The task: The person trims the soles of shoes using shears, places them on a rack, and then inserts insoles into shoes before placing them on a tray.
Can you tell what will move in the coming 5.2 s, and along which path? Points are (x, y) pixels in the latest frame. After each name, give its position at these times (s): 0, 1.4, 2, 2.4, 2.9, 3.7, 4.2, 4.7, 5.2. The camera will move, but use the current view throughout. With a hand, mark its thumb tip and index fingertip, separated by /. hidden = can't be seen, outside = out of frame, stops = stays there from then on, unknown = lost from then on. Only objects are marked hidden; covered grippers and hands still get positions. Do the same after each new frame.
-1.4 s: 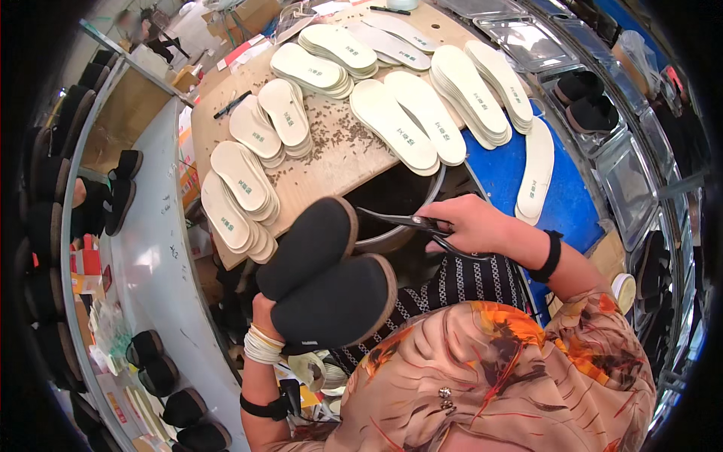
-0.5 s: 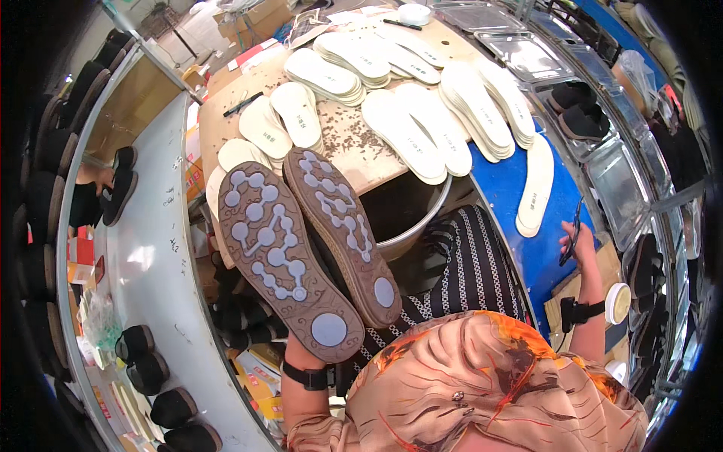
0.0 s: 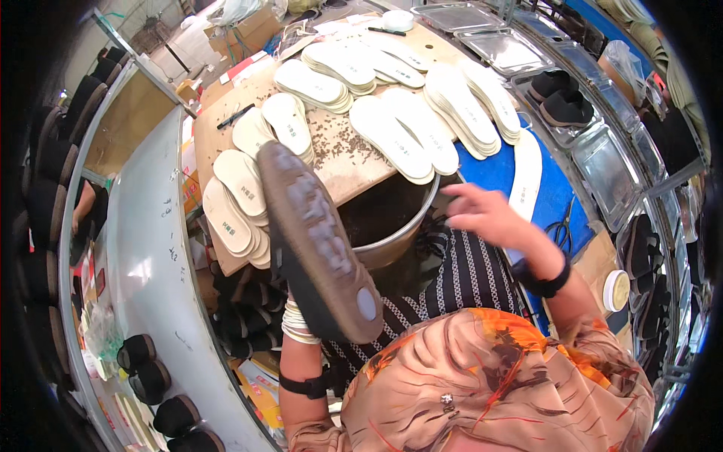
pair of black cloth shoes: (316, 243) hidden (342, 212) (342, 212) (342, 212) (339, 204) (345, 195) (342, 208) (273, 430)
white insole: (391, 66) (398, 34) outside (305, 217) (294, 233) (340, 274) hidden hidden hidden
white insole: (400, 52) (403, 42) outside (361, 176) (380, 181) (382, 244) (386, 243) (373, 241) outside
left hand: (299, 246)/(326, 231) (423, 95)/(409, 80) (277, 45)/(275, 41) (335, 300)/(326, 286) (318, 233)/(295, 216) (333, 235)/(331, 237) (339, 226)/(331, 226) (362, 210)/(359, 222) outside
right hand: (452, 224)/(448, 196) (431, 77)/(421, 66) (455, 18)/(451, 18) (411, 260)/(403, 246) (395, 212)/(398, 191) (374, 228)/(377, 226) (370, 215)/(374, 214) (384, 220)/(388, 206) (335, 264)/(332, 247)

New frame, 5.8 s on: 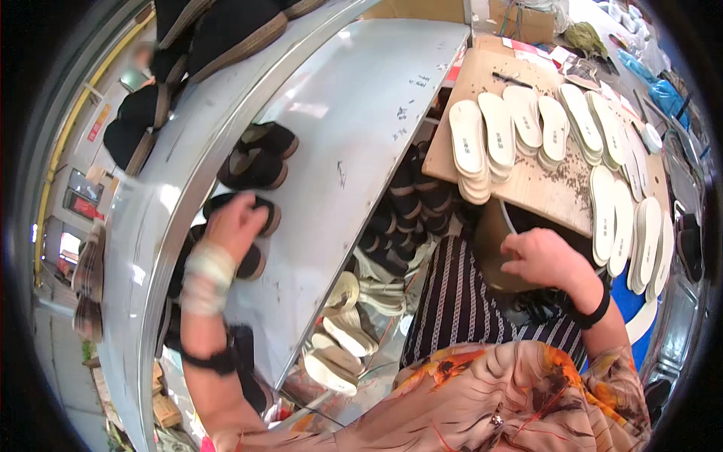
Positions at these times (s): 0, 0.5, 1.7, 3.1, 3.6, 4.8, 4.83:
black-handled shears: (616, 384) (616, 384) (616, 384) (616, 384) (616, 384) (643, 339) (644, 329)
pair of black cloth shoes: (258, 156) (254, 152) (404, 84) hidden (355, 36) stops
pair of black cloth shoes: (690, 245) (690, 245) (690, 245) (693, 208) (605, 205) (559, 221) (556, 225)
left hand: (259, 214)/(249, 196) (255, 129)/(248, 142) (400, 67)/(384, 57) (533, 262)/(531, 254) (572, 216)/(542, 194) (518, 235)/(522, 227) (513, 235)/(520, 225)
right hand: (510, 269)/(513, 254) (523, 246)/(530, 236) (542, 288)/(548, 278) (701, 203)/(699, 213) (577, 287)/(590, 290) (633, 345)/(641, 329) (632, 337)/(637, 320)

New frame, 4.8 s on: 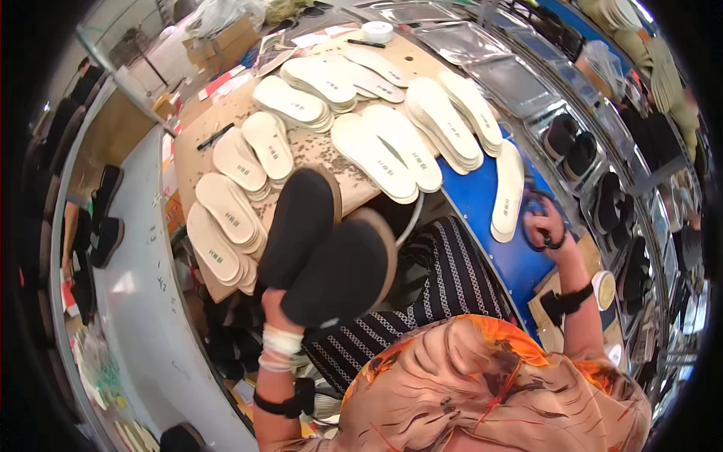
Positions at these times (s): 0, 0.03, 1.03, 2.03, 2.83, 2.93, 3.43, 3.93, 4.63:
black-handled shears: (535, 209) (525, 208) (406, 251) (557, 242) stops
pair of black cloth shoes: (322, 251) (323, 259) (315, 281) (299, 268) (347, 206) stops
white insole: (371, 79) (371, 79) (371, 79) (371, 79) (371, 79) (371, 79) (363, 62) (310, 279) (305, 273)
white insole: (376, 64) (376, 64) (376, 64) (376, 64) (385, 63) (381, 65) (388, 49) (331, 247) (298, 224)
left hand: (314, 283)/(312, 270) (310, 287)/(308, 272) (289, 317)/(286, 299) (303, 278)/(311, 272) (163, 167)/(161, 160) (270, 108)/(272, 94) (379, 74)/(378, 67) (321, 347)/(320, 332) (329, 266)/(288, 239)
right hand: (530, 221)/(526, 196) (520, 222)/(512, 200) (426, 282)/(409, 244) (450, 236)/(446, 204) (415, 88)/(409, 84) (414, 88)/(409, 84) (416, 60)/(415, 58) (416, 280)/(395, 266) (344, 265)/(327, 221)

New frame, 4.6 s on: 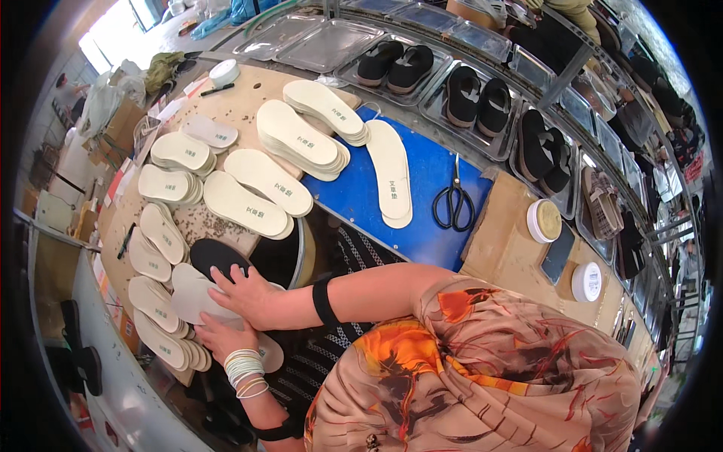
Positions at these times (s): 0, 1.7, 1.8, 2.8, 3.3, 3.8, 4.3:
pair of black cloth shoes: (220, 262) (219, 309) (220, 310) (219, 296) (209, 342) hidden hidden
white insole: (232, 333) (276, 361) (270, 356) hidden hidden hidden hidden
white insole: (203, 296) (252, 339) (248, 338) (254, 331) (236, 375) hidden hidden
left hand: (243, 320)/(199, 313) (257, 352)/(254, 350) (254, 351)/(251, 347) (243, 311)/(245, 316) (219, 352)/(227, 356) outside outside
right hand: (249, 316)/(215, 287) (273, 313)/(275, 306) (268, 313)/(269, 307) (269, 306)/(267, 297) (215, 289)/(215, 286) (276, 365)/(267, 359) (281, 354)/(276, 353)

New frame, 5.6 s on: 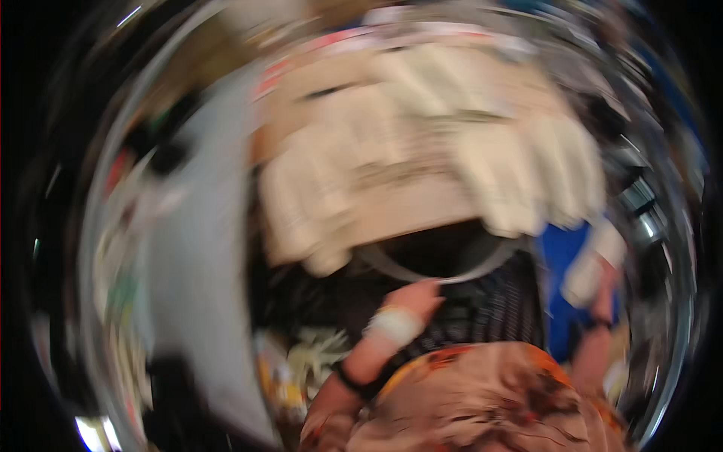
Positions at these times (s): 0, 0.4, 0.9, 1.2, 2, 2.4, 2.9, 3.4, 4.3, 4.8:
small stack of cream insoles: (593, 262) (508, 225) (410, 315) (403, 311) (419, 278) (430, 275) (438, 275) (434, 268) (441, 261) (470, 251)
left hand: (440, 301)/(435, 287) (407, 295)/(403, 270) (388, 282)/(366, 253) (385, 284)/(343, 257) (390, 272)/(370, 245) (410, 272)/(388, 247) (417, 272)/(398, 247) (409, 268)/(390, 244) (410, 258)/(397, 238) (438, 239)/(433, 224)
right hand: (605, 260)/(595, 259) (542, 232)/(534, 188) (412, 283)/(397, 292) (406, 279)/(389, 287) (417, 266)/(398, 257) (417, 271)/(399, 261) (422, 273)/(404, 261) (427, 263)/(411, 252) (442, 260)/(431, 245) (470, 255)/(462, 238)

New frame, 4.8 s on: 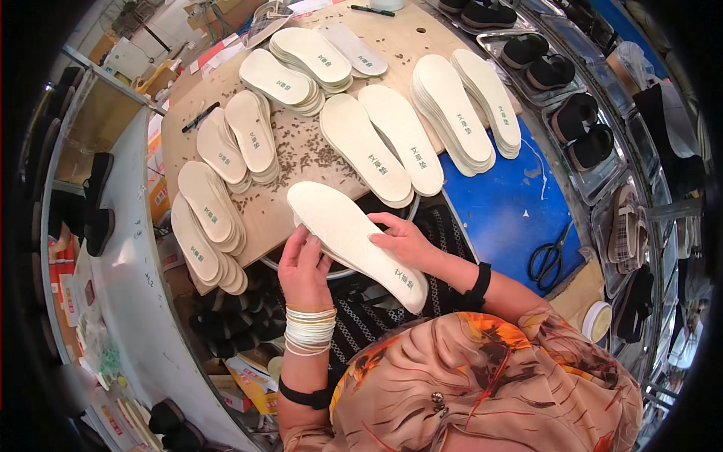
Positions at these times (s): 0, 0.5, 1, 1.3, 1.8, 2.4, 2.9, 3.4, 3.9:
pair of black cloth shoes: (538, 62) (538, 62) (538, 62) (538, 62) (538, 62) (538, 62) (495, 1) (526, 8) (416, 182)
small stack of cream insoles: (356, 241) (352, 244) (355, 243) (356, 243) (351, 239) (387, 42) (383, 49) stops
left hand: (313, 238)/(310, 222) (313, 236)/(309, 221) (314, 237)/(313, 226) (316, 242)/(316, 230) (296, 240)/(300, 225) (303, 242)/(301, 229) (307, 258)/(298, 244) (309, 254)/(303, 238) outside/(265, 448)
right hand: (371, 239)/(362, 221) (366, 241)/(357, 224) (371, 240)/(365, 219) (376, 241)/(371, 220) (376, 238)/(370, 213) (394, 30)/(399, 27) (505, 27)/(520, 24) (580, 41)/(570, 44) (524, 172)/(500, 152)

